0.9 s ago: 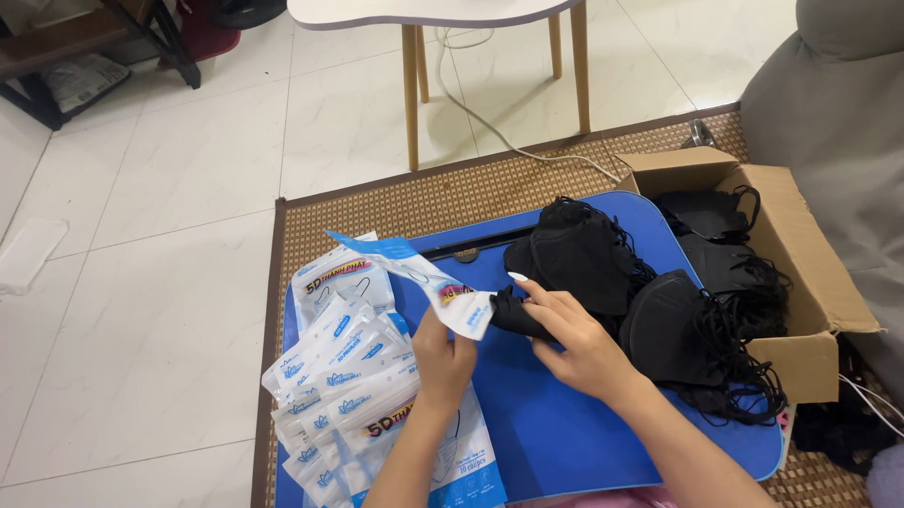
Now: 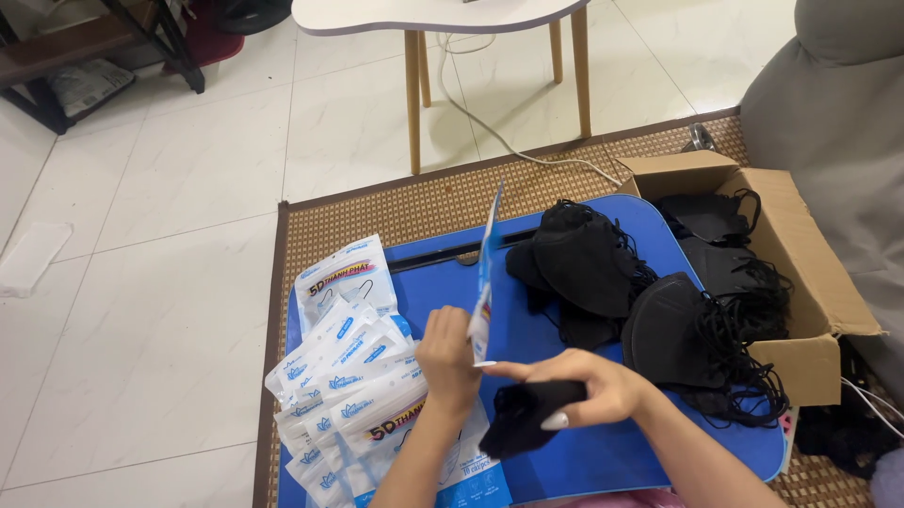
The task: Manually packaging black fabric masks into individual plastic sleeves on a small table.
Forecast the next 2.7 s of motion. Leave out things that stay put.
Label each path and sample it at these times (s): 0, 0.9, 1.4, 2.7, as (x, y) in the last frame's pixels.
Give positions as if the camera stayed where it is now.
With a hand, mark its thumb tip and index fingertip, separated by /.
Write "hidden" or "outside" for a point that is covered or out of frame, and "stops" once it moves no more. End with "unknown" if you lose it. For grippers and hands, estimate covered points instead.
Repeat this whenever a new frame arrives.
blue and white plastic sleeve: (484, 278) (440, 265) (461, 274) (536, 258)
small stack of black masks: (528, 413) (523, 315) (531, 336) hidden
left hand: (480, 321)/(470, 326) (471, 301)/(478, 306) (499, 316)/(497, 335) (510, 324)/(438, 308)
right hand: (559, 425)/(530, 413) (541, 337)/(528, 304) (547, 348)/(526, 302) (558, 319)/(551, 312)

